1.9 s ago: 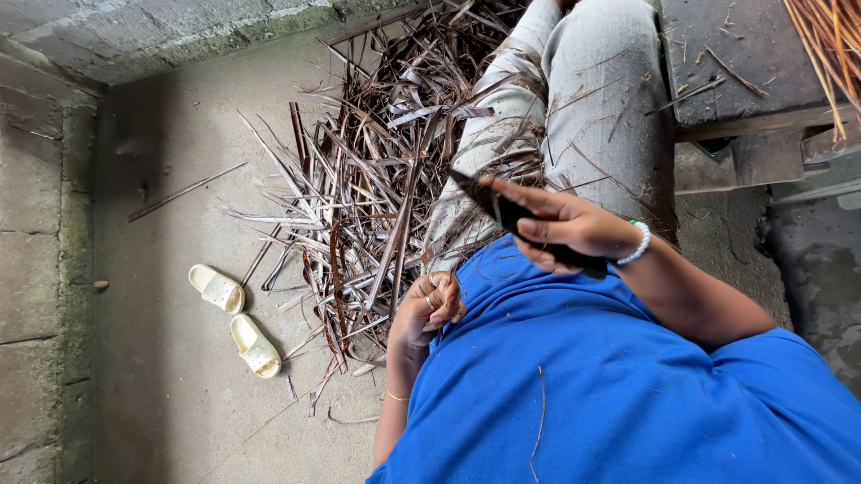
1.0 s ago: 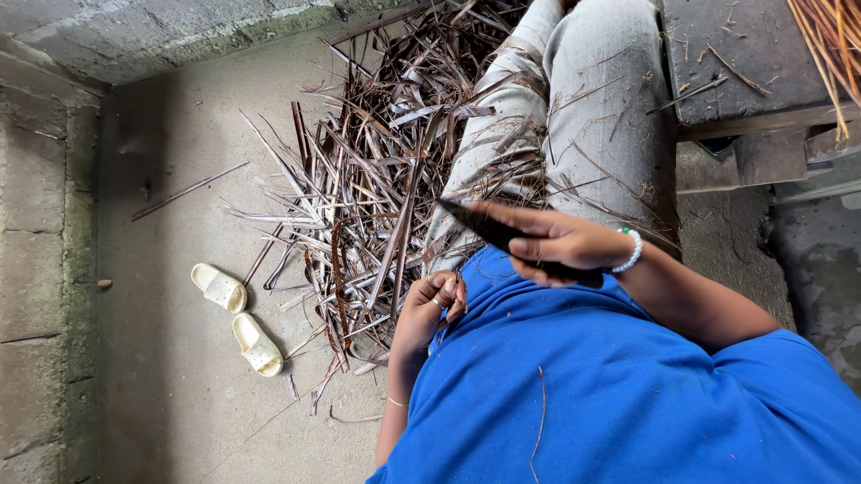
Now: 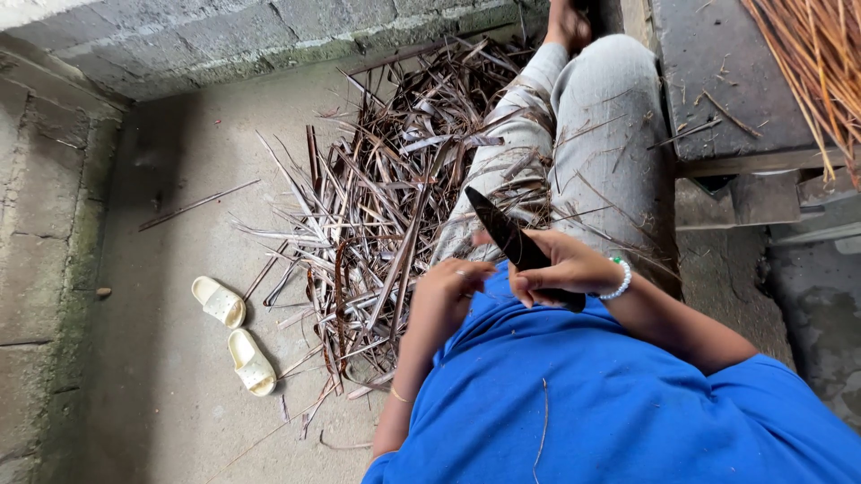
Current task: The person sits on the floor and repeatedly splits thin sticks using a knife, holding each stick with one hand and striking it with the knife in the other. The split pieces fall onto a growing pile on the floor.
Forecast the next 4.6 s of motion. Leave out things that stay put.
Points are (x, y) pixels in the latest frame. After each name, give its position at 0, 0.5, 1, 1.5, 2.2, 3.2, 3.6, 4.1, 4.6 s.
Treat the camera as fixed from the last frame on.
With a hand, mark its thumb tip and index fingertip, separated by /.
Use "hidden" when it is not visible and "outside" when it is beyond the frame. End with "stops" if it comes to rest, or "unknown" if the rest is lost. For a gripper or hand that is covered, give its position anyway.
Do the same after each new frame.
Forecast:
dark-bladed knife: (519, 247) (660, 137) (538, 229) (526, 243) (513, 258) (501, 266) (536, 194) (506, 259) (501, 273)
thin palm midrib stick: (535, 229) (520, 207) (460, 231) (511, 207) (524, 209) (482, 214) (443, 224) (466, 231) (466, 226)
left hand: (468, 287)/(493, 272) (412, 289)/(417, 283) (315, 281)/(314, 277) (363, 278)/(372, 275) (490, 267)/(481, 250) (459, 261)/(471, 277) (434, 290)/(442, 302) (454, 276)/(464, 289) (454, 273)/(466, 287)
right hand: (508, 284)/(511, 278) (649, 142)/(628, 153) (536, 219)/(499, 207) (524, 239)/(495, 195) (509, 253)/(478, 219) (501, 267)/(471, 238) (513, 181)/(490, 158) (486, 256)/(458, 235) (491, 273)/(462, 245)

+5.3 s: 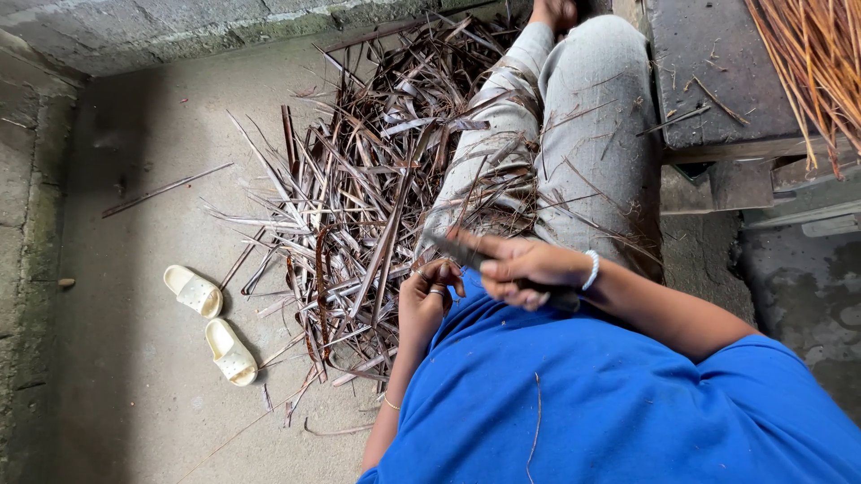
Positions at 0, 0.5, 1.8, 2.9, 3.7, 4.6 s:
dark-bladed knife: (496, 270) (491, 274) (527, 221) (504, 276) (498, 283) (519, 261)
right hand: (485, 266)/(455, 239) (485, 278)/(451, 245) (522, 218)/(501, 178) (497, 274)/(464, 248) (497, 280)/(460, 256) (505, 251)/(467, 229)

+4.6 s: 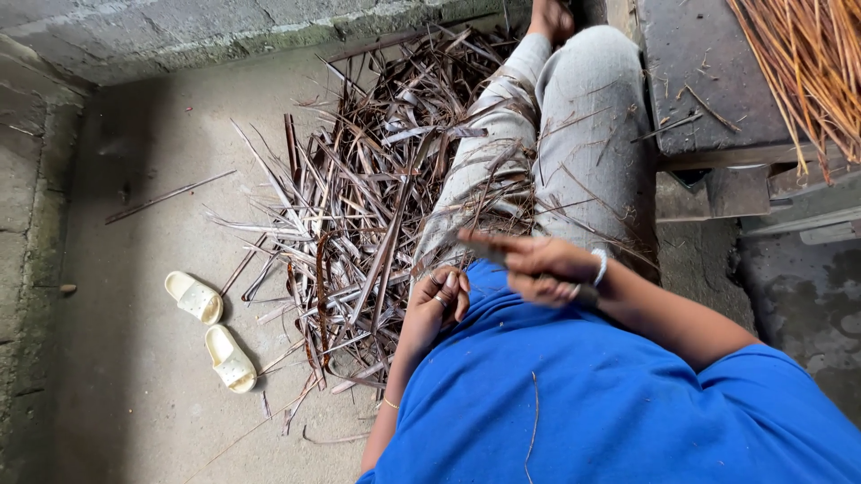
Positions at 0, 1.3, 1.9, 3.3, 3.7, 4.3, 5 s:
dark-bladed knife: (522, 266) (611, 164) hidden hidden hidden hidden (780, 144)
long dried brown palm leaflet: hidden hidden hidden outside outside (844, 59) (752, 37)
left hand: (454, 273)/(468, 289) (440, 259)/(426, 239) (455, 265)/(458, 246) (461, 270)/(473, 258) (463, 270)/(473, 259) (460, 273)/(470, 263) (488, 265)/(491, 240)
right hand: (507, 256)/(470, 235) (635, 160)/(610, 160) outside outside outside (783, 124)/(812, 127) (695, 134)/(724, 122)

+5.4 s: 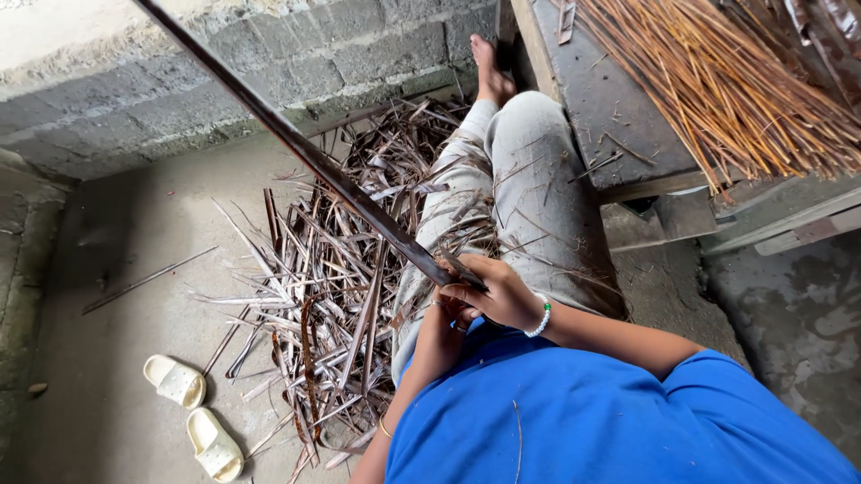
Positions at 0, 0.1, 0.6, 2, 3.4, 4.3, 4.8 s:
dark-bladed knife: (461, 270) (458, 270) (483, 256) (464, 318) (439, 316) (461, 251) (439, 236)
long dried brown palm leaflet: (303, 148) (280, 150) (316, 200) (410, 190) (448, 182) (456, 194) (430, 189)
left hand: (480, 309)/(456, 268) (475, 308)/(454, 270) (405, 292)/(405, 278) (423, 313)/(425, 315) (394, 315)/(401, 322) (380, 374)/(391, 374) (348, 325)/(327, 287)
right hand: (442, 286)/(448, 275) (443, 286)/(445, 273) (470, 248)/(467, 234) (454, 310)/(424, 296) (428, 311)/(401, 294) (454, 252)/(435, 220) (437, 245)/(419, 204)

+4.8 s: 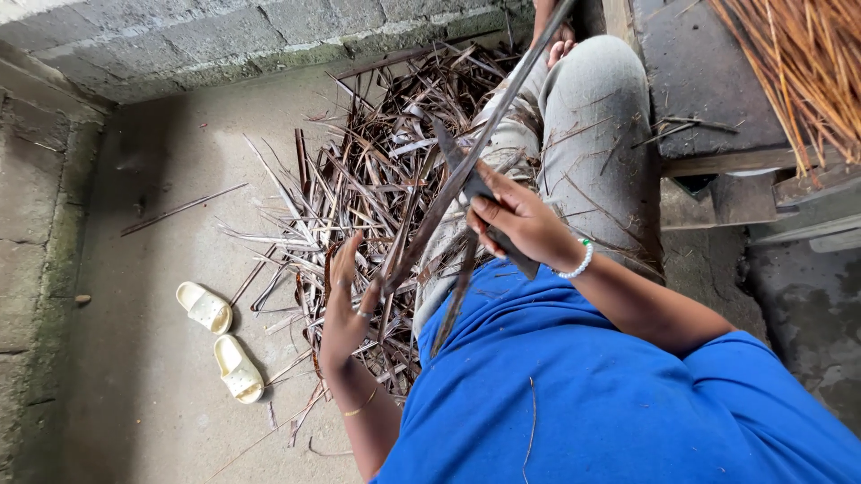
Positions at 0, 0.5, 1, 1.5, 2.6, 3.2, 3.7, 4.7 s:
dark-bladed knife: (483, 198) (465, 237) (467, 254) (538, 206) (490, 230) (634, 127) (718, 108) (475, 276)
long dried brown palm leaflet: (479, 145) (475, 119) (494, 121) (481, 174) (457, 220) (619, 137) (619, 131) (452, 146)
left hand: (378, 280)/(359, 239) (445, 245)/(433, 218) (428, 252)/(429, 246) (334, 312)/(341, 299) (340, 305)/(349, 284) (417, 281)/(421, 263) (363, 298)/(368, 272) (448, 269)/(453, 276)
right hand: (479, 207)/(464, 161) (463, 235)/(444, 204) (458, 246)/(441, 221) (530, 168)/(516, 157) (489, 239)/(474, 184) (619, 153)/(600, 137) (706, 124)/(704, 68) (474, 275)/(443, 244)

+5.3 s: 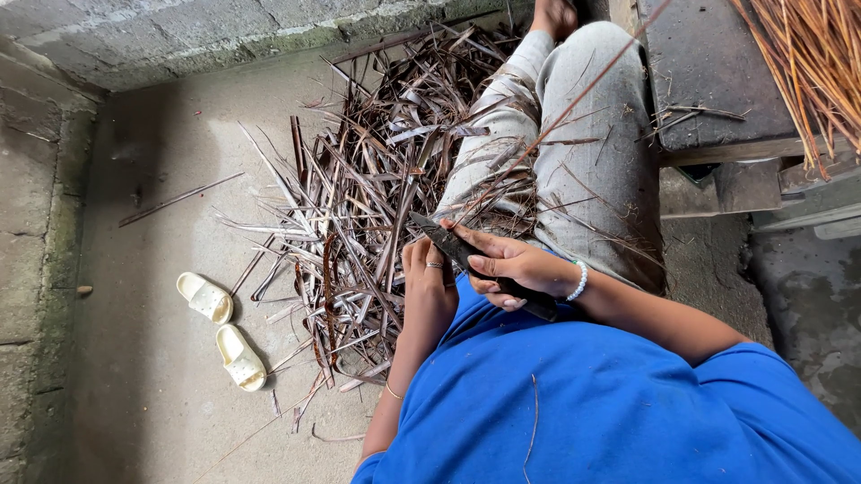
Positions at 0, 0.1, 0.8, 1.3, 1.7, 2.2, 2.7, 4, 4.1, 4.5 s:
dark-bladed knife: (478, 265) (480, 263) (477, 268) (508, 225) (480, 272) (500, 260) (526, 215) (522, 231) (545, 202) (489, 284)
long dried brown palm leaflet: (552, 128) (545, 124) (592, 165) (530, 132) (483, 142) (483, 147) (507, 150) (483, 174) (497, 172) (470, 176)
left hand: (443, 260)/(446, 251) (447, 260)/(448, 249) (431, 263)/(431, 255) (426, 273)/(429, 260) (437, 271)/(453, 280) (430, 280)/(445, 292) (428, 295)/(442, 307) (415, 310)/(427, 327) (412, 314)/(423, 331) (423, 303)/(434, 322)
right hand: (474, 260)/(449, 225) (477, 259)/(449, 226) (473, 262)/(446, 232) (500, 214)/(481, 183) (475, 277)/(441, 242) (493, 259)/(458, 210) (522, 214)/(492, 165) (515, 231)/(487, 186) (537, 208)/(511, 156) (488, 282)/(450, 247)

